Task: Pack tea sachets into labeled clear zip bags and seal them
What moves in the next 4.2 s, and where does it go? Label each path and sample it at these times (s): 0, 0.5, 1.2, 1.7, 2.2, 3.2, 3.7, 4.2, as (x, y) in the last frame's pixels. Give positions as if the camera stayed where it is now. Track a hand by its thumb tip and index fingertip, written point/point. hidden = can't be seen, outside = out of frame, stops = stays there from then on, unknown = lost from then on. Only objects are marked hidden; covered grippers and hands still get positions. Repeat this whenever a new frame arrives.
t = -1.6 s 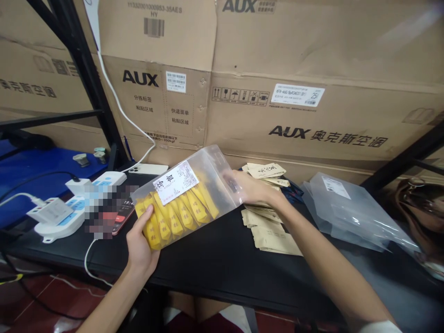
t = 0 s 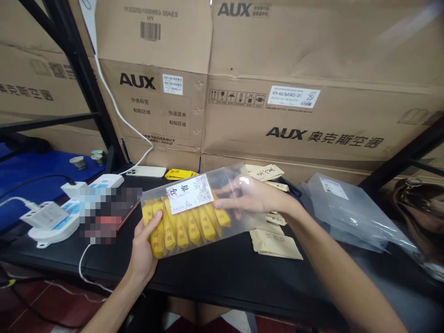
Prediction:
labeled clear zip bag of yellow sachets: (198, 210) (157, 186) (172, 197) (177, 206) (187, 215) (200, 219) (197, 218) (193, 217)
yellow tea sachet: (221, 211) (170, 173) (194, 187) (198, 196) (207, 209) (220, 220) (216, 218) (212, 216)
yellow tea sachet: hidden (211, 177) (224, 148) (232, 172) (235, 189) (226, 208) (222, 207) (219, 205)
yellow tea sachet: (179, 174) (179, 174) (179, 174) (179, 174) (179, 174) (179, 174) (166, 177) (200, 251)
left hand: (163, 208)/(165, 202) (130, 206)/(131, 194) (140, 206)/(139, 198) (146, 208)/(145, 203) (147, 216)/(147, 212) (153, 220)/(153, 217) unknown
right hand: (215, 205)/(224, 212) (203, 178)/(203, 175) (224, 158)/(230, 137) (245, 177)/(233, 148) (251, 201)/(233, 176) (233, 139)/(231, 150) (160, 182)/(160, 175) (198, 240)/(196, 237)

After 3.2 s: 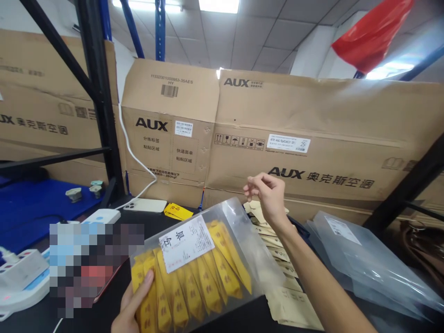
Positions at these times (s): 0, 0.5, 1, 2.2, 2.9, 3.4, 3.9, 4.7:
labeled clear zip bag of yellow sachets: (203, 268) (199, 267) (195, 267) (202, 275) (213, 282) (213, 284) (216, 286) (202, 244)
yellow tea sachet: (225, 270) (221, 268) (217, 265) (227, 279) (219, 302) (223, 300) (222, 303) hidden
yellow tea sachet: (231, 254) (227, 252) (224, 251) (232, 262) (239, 284) (241, 283) (241, 286) hidden
yellow tea sachet: (178, 212) (167, 215) (206, 324) (276, 235) (272, 259) (268, 255) (265, 286) (228, 224)
right hand: (240, 181)/(237, 192) (159, 219)/(160, 211) (201, 303)/(199, 298) (279, 243)/(281, 216) (276, 269)/(267, 237) (280, 257)/(265, 232) (275, 279)/(256, 261) (245, 245)/(248, 236)

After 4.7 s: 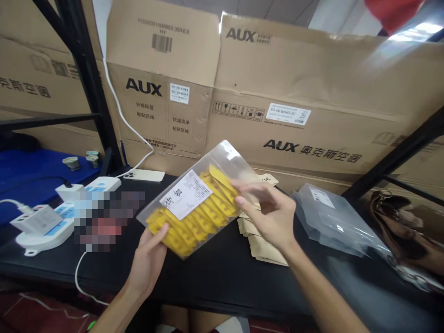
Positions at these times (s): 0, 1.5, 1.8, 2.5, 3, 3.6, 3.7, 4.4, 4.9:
labeled clear zip bag of yellow sachets: (200, 201) (209, 217) (208, 216) (219, 223) (223, 220) (223, 222) (221, 220) stops
yellow tea sachet: (224, 181) (205, 208) (212, 201) (224, 198) (225, 197) (224, 197) (222, 197) (218, 198) (219, 198)
left hand: (169, 222)/(169, 208) (193, 230)/(196, 220) (190, 217)/(191, 210) (202, 193)/(201, 178) (197, 193)/(204, 187) (194, 194)/(196, 181) (191, 194)/(194, 179) (186, 196)/(197, 191) (186, 197)/(196, 191)
right hand: (238, 199)/(241, 192) (220, 196)/(188, 190) (239, 178)/(222, 179) (246, 198)/(249, 194) (245, 194)/(247, 186) (249, 192)/(238, 182) (254, 190)/(242, 184) (250, 186)/(243, 188) (251, 195)/(239, 188)

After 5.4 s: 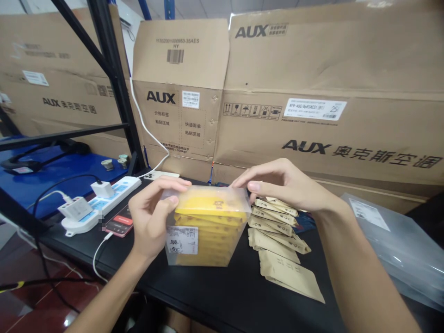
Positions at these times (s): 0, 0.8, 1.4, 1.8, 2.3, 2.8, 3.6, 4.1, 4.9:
labeled clear zip bag of yellow sachets: (207, 225) (210, 233) (211, 231) (211, 232) (202, 234) stops
yellow tea sachet: (210, 201) (224, 216) (227, 213) (226, 212) (198, 207) (202, 209) (199, 211) stops
left hand: (177, 196)/(187, 193) (226, 190)/(220, 199) (223, 193)/(228, 196) (213, 195)/(223, 198) (179, 192)/(183, 191) (186, 187)/(185, 195) (185, 185)/(184, 200) (185, 186)/(183, 200) (186, 196)/(186, 203)
right hand: (242, 196)/(233, 193) (236, 218)/(232, 206) (237, 215)/(235, 205) (237, 211)/(228, 196) (198, 196)/(196, 191) (191, 201)/(189, 201) (192, 190)/(193, 199) (195, 195)/(194, 203) (190, 194)/(193, 204)

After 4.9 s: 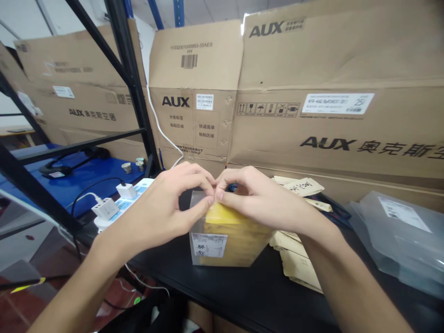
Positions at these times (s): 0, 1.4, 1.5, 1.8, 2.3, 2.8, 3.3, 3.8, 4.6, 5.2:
labeled clear zip bag of yellow sachets: (228, 231) (238, 224) (235, 203) (222, 193) (208, 199) (205, 195) (200, 191) stops
labeled clear zip bag: (406, 233) (406, 233) (406, 233) (406, 233) (406, 233) (406, 233) (406, 233) (440, 250) (231, 261) (225, 241)
beige paper tea sachet: (302, 272) (302, 272) (302, 272) (302, 272) (302, 272) (302, 272) (302, 272) (302, 272) (302, 272) (312, 281)
left hand: (213, 197)/(214, 204) (187, 225)/(191, 223) (186, 223)/(189, 220) (194, 230)/(199, 220) (202, 235)/(200, 210) (195, 227)/(191, 202) (202, 231)/(200, 210) (201, 234)/(202, 220) (183, 219)/(197, 214) (190, 226)/(196, 215)
right hand: (216, 195)/(218, 204) (241, 180)/(246, 174) (246, 171)/(255, 171) (240, 187)/(248, 195) (225, 220)/(221, 212) (204, 230)/(200, 208) (265, 248)/(255, 241) (402, 269)/(404, 240) (294, 295)/(280, 307) (330, 316)/(298, 268)

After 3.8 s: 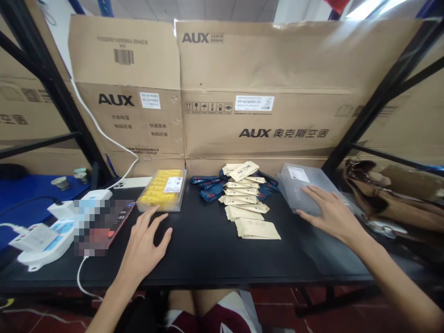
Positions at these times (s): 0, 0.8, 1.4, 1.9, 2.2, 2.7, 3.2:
labeled clear zip bag: (311, 190) (185, 240) (185, 226) (186, 229) (185, 224) (183, 221) (193, 240)
beige paper tea sachet: (258, 229) (258, 229) (256, 233) (264, 221) (257, 217) (242, 225) (211, 248)
left hand: (169, 227)/(168, 215) (145, 218)/(161, 210) (154, 222)/(161, 212) (153, 223)/(161, 211) (149, 221)/(159, 210) (147, 220)/(155, 208) (159, 226)/(167, 210)
right hand: (299, 207)/(300, 190) (238, 242)/(229, 253) (267, 250)/(247, 228) (261, 230)/(264, 202) (264, 228)/(268, 208) (252, 238)/(260, 211) (218, 259)/(213, 244)

